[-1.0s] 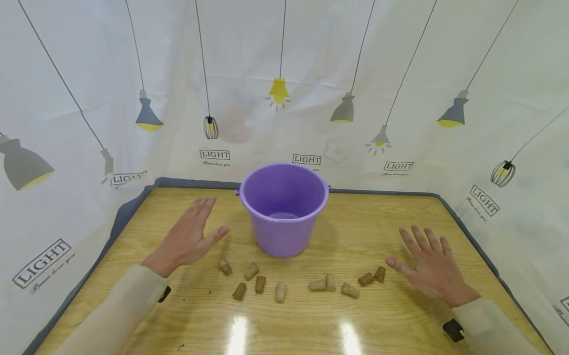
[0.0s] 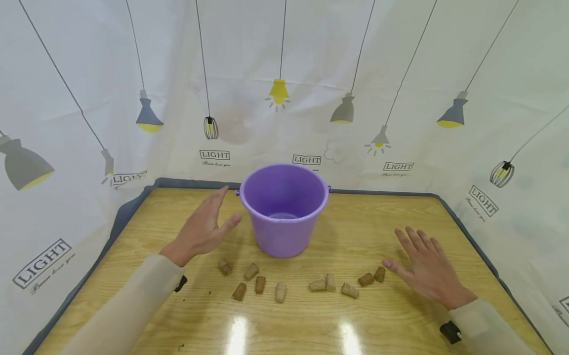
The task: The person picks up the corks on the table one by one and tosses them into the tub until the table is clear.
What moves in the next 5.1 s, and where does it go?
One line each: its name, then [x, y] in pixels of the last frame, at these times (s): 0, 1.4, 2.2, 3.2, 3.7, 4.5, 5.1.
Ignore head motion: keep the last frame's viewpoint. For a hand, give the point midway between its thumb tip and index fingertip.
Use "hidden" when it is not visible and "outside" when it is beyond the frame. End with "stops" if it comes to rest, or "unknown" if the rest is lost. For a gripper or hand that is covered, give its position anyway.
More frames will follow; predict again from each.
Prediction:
left hand: [237, 199] [255, 187] stops
right hand: [387, 241] [384, 241] [377, 248] [375, 268] [374, 275] [373, 274] [373, 267]

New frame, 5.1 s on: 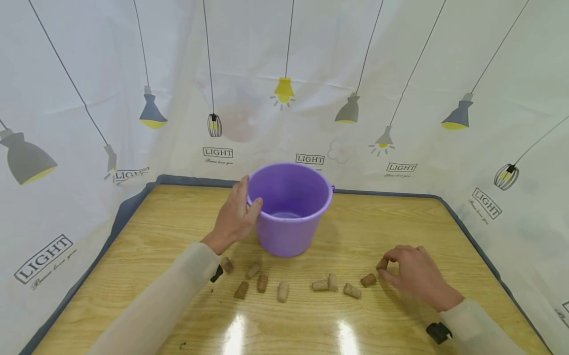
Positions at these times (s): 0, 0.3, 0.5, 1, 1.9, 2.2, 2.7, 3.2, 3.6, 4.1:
brown cork: [382, 265] [380, 259] [378, 257] [371, 251] [359, 233] [356, 228] [350, 216] [346, 207] [338, 198] [326, 195]
right hand: [375, 267] [373, 262] [371, 259] [365, 253] [354, 238] [351, 231] [345, 219] [341, 211] [334, 201] [322, 198]

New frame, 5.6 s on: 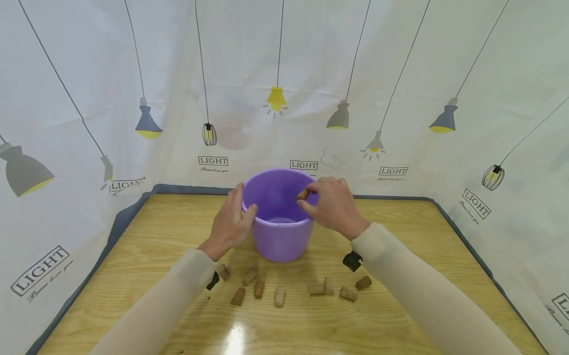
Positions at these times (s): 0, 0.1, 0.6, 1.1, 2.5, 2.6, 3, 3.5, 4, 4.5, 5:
right hand: [300, 201] [299, 201] [298, 199] [304, 193] [326, 202] [328, 204] [334, 212] [340, 222] [348, 235] [352, 244] [355, 254]

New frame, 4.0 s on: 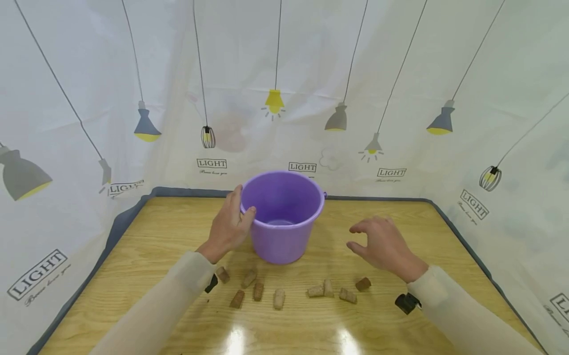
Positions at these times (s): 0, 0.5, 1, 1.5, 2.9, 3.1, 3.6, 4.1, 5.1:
dark brown cork: [363, 284] [363, 284] [363, 284] [363, 284] [363, 277] [361, 276] [357, 265] [353, 250] [347, 223]
right hand: [346, 236] [351, 245] [354, 255] [354, 272] [360, 275] [358, 274] [354, 266] [348, 251] [341, 226]

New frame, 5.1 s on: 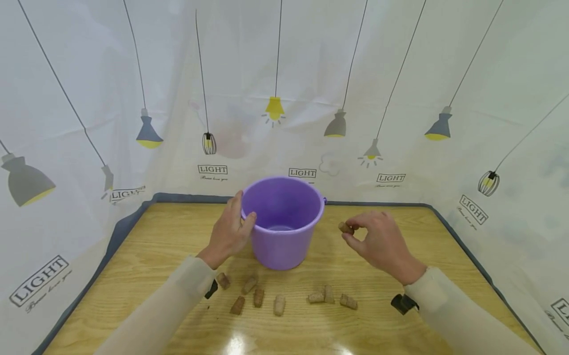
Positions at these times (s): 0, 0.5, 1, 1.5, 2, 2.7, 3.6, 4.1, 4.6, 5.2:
dark brown cork: [347, 228] [342, 220] [336, 213] [327, 209] [317, 205] [307, 209] [285, 228] stops
right hand: [341, 230] [337, 222] [330, 216] [322, 212] [312, 209] [302, 211] [298, 208] [301, 205] [304, 204] [310, 206]

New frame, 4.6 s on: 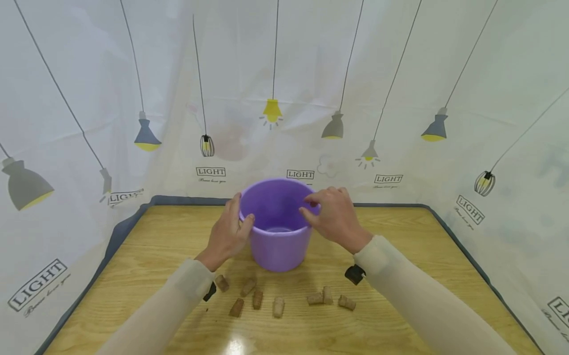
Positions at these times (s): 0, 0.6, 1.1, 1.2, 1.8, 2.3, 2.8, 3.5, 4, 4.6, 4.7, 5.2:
right hand: [302, 205] [308, 207] [315, 211] [317, 211] [322, 217] [325, 223] [326, 229] [330, 238] [333, 248] [338, 265] [339, 267] [342, 281]

